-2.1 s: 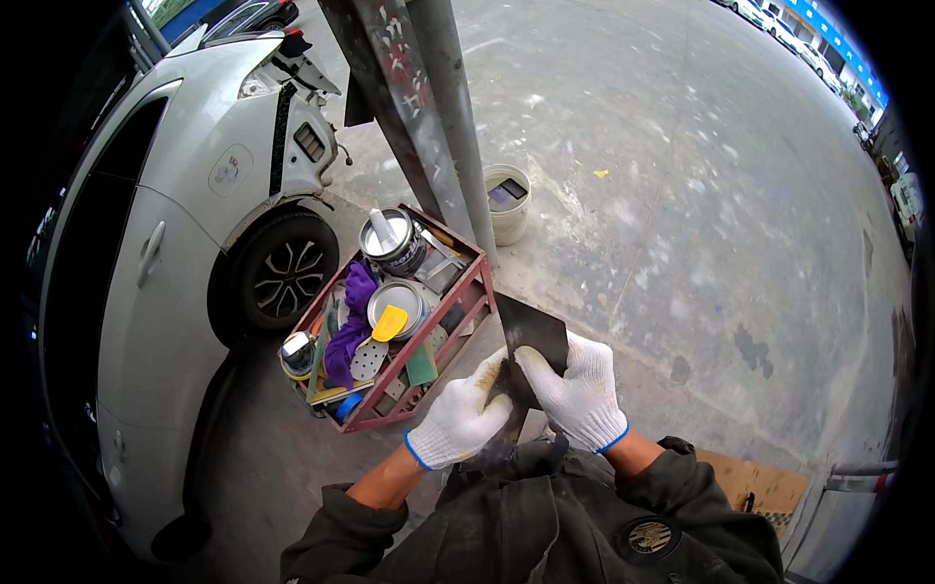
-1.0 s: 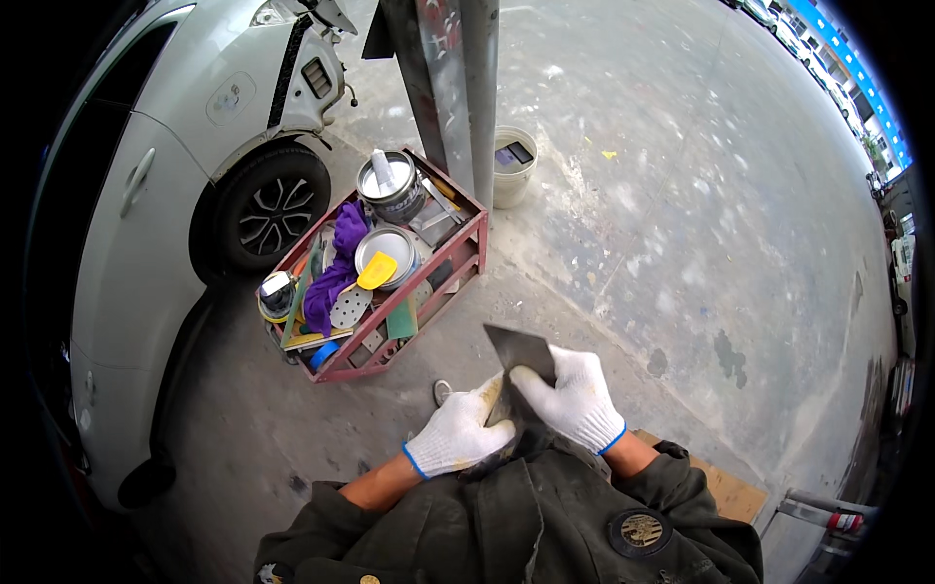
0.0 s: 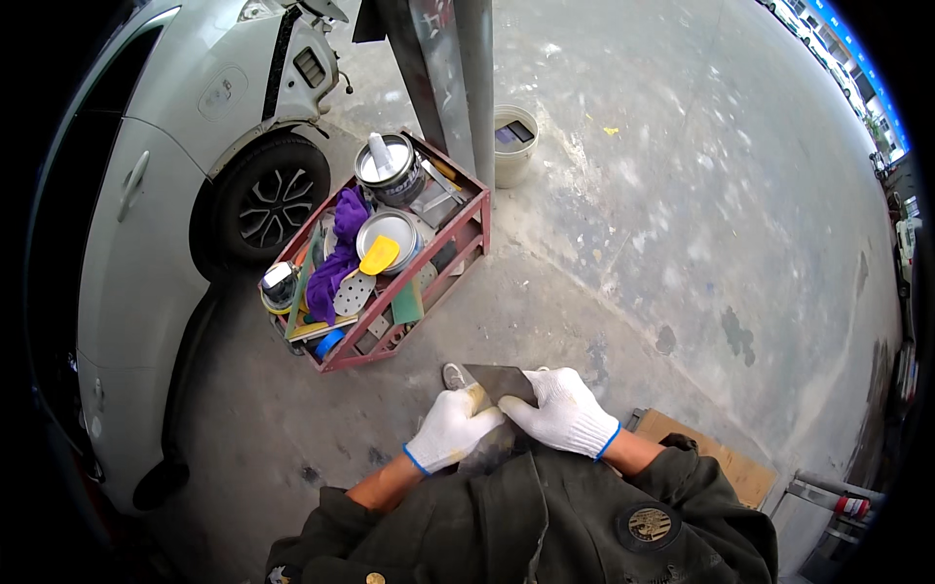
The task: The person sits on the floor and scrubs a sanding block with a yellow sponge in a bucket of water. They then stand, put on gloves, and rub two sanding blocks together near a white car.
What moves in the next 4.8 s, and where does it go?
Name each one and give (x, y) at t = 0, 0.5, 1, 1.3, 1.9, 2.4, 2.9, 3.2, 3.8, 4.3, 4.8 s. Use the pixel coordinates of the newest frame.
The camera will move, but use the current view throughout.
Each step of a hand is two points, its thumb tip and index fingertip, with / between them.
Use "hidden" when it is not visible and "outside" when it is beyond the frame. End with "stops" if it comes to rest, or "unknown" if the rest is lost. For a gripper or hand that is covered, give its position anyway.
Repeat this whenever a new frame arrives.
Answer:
dark rectangular metal scraper plate: (501, 388) (528, 345) (532, 333) (530, 325) (515, 369) (562, 261) (539, 314) (542, 310) (533, 300) (552, 305) (521, 337)
stained wide putty knife: (489, 435) (461, 330) (479, 331) (474, 335) (492, 331) (486, 280) (473, 289) (486, 285) (478, 284) (469, 281) (498, 290)
left hand: (501, 414)/(498, 401) (478, 351)/(476, 338) (496, 347)/(491, 334) (498, 357)/(495, 345) (499, 367)/(485, 369) (515, 326)/(517, 326) (507, 325)/(509, 310) (512, 329)/(515, 315) (508, 319)/(510, 309) (504, 317)/(506, 302) (505, 350)/(501, 348)
right hand: (513, 389)/(516, 381) (523, 338)/(521, 333) (518, 340)/(520, 322) (522, 334)/(521, 320) (503, 364)/(499, 347) (557, 253)/(549, 245) (525, 315)/(524, 304) (531, 311)/(529, 299) (527, 305)/(524, 294) (535, 307)/(529, 296) (517, 341)/(513, 323)

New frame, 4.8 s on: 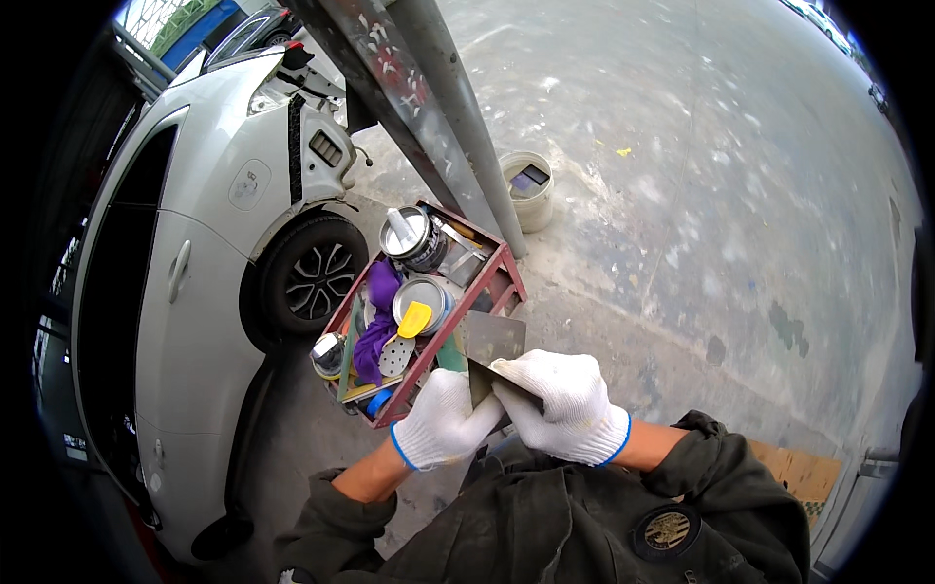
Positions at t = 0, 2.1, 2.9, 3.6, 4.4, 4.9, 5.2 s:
dark rectangular metal scraper plate: (507, 384) (521, 318) (525, 338) (517, 320) (499, 314) (434, 345) (427, 338)
stained wide putty knife: (492, 345) (498, 360) (485, 346) (496, 387) (471, 324) (436, 341) (425, 343)
left hand: (503, 396)/(502, 393) (498, 385)/(505, 363) (508, 362)/(507, 351) (503, 367)/(509, 361) (494, 370)/(496, 360) (451, 369)/(456, 367) (435, 384)/(450, 366)
right hand: (506, 388)/(496, 373) (514, 346)/(512, 320) (523, 341)/(524, 324) (517, 326)/(510, 286) (490, 314)/(492, 306) (423, 331)/(429, 326) (411, 343)/(417, 328)

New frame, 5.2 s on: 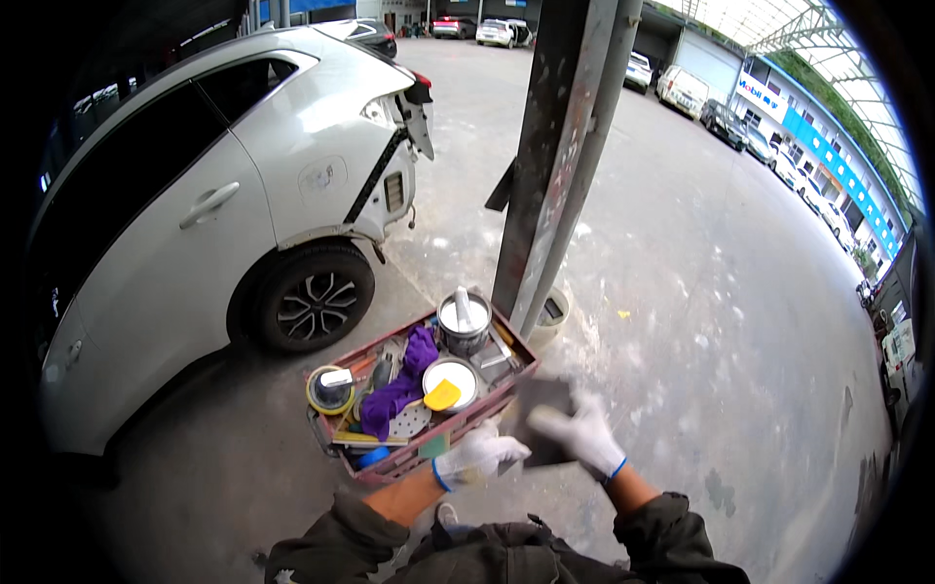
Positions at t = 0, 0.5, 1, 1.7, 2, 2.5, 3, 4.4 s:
dark rectangular metal scraper plate: (545, 416) (552, 444) (598, 443) (598, 433) (599, 433) (624, 438) (587, 475) (524, 464)
stained wide putty knife: (510, 420) (523, 447) (542, 401) (566, 425) (567, 488) (576, 431) (561, 448) (496, 484)
left hand: (510, 457)/(525, 445) (531, 420)/(552, 407) (549, 412)/(537, 415) (578, 440)/(574, 419) (583, 459)/(573, 462) (583, 434)/(582, 436) (566, 459)/(552, 459) (496, 453)/(504, 464)
right hand: (533, 416)/(531, 405) (553, 434)/(536, 433) (608, 418)/(598, 410) (597, 428)/(597, 415) (599, 436)/(596, 422) (625, 440)/(624, 430) (599, 472)/(598, 455) (537, 453)/(526, 452)

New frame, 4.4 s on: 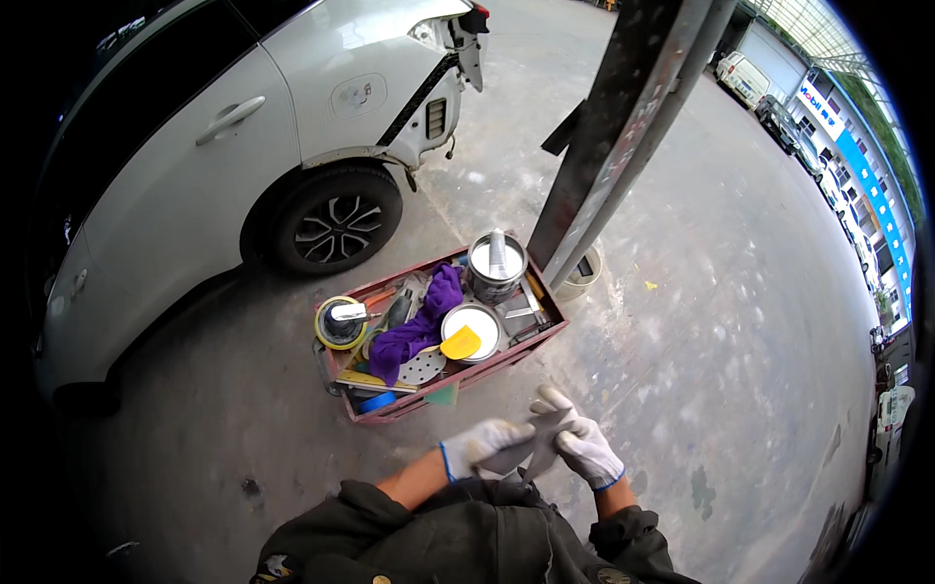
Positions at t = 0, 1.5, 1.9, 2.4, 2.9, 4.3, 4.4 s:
dark rectangular metal scraper plate: (544, 442) (521, 349) (497, 390) (468, 401) (464, 403) hidden hidden
stained wide putty knife: (507, 454) (505, 339) (472, 385) (454, 387) (452, 390) (532, 300) (533, 302)
white hardener tube: (497, 253) (497, 253) (493, 257) (483, 276) (472, 317) stops
left hand: (513, 421)/(519, 434) (481, 349)/(480, 344) (451, 398)/(452, 394) (430, 401)/(433, 395) (429, 405)/(430, 397) (521, 300)/(511, 306) (522, 302)/(512, 309)
right hand: (560, 434)/(547, 429) (497, 341)/(487, 340) (488, 262)/(502, 256) (486, 294)/(488, 281) (482, 306)/(482, 292) (520, 251)/(520, 246) (520, 251)/(520, 248)

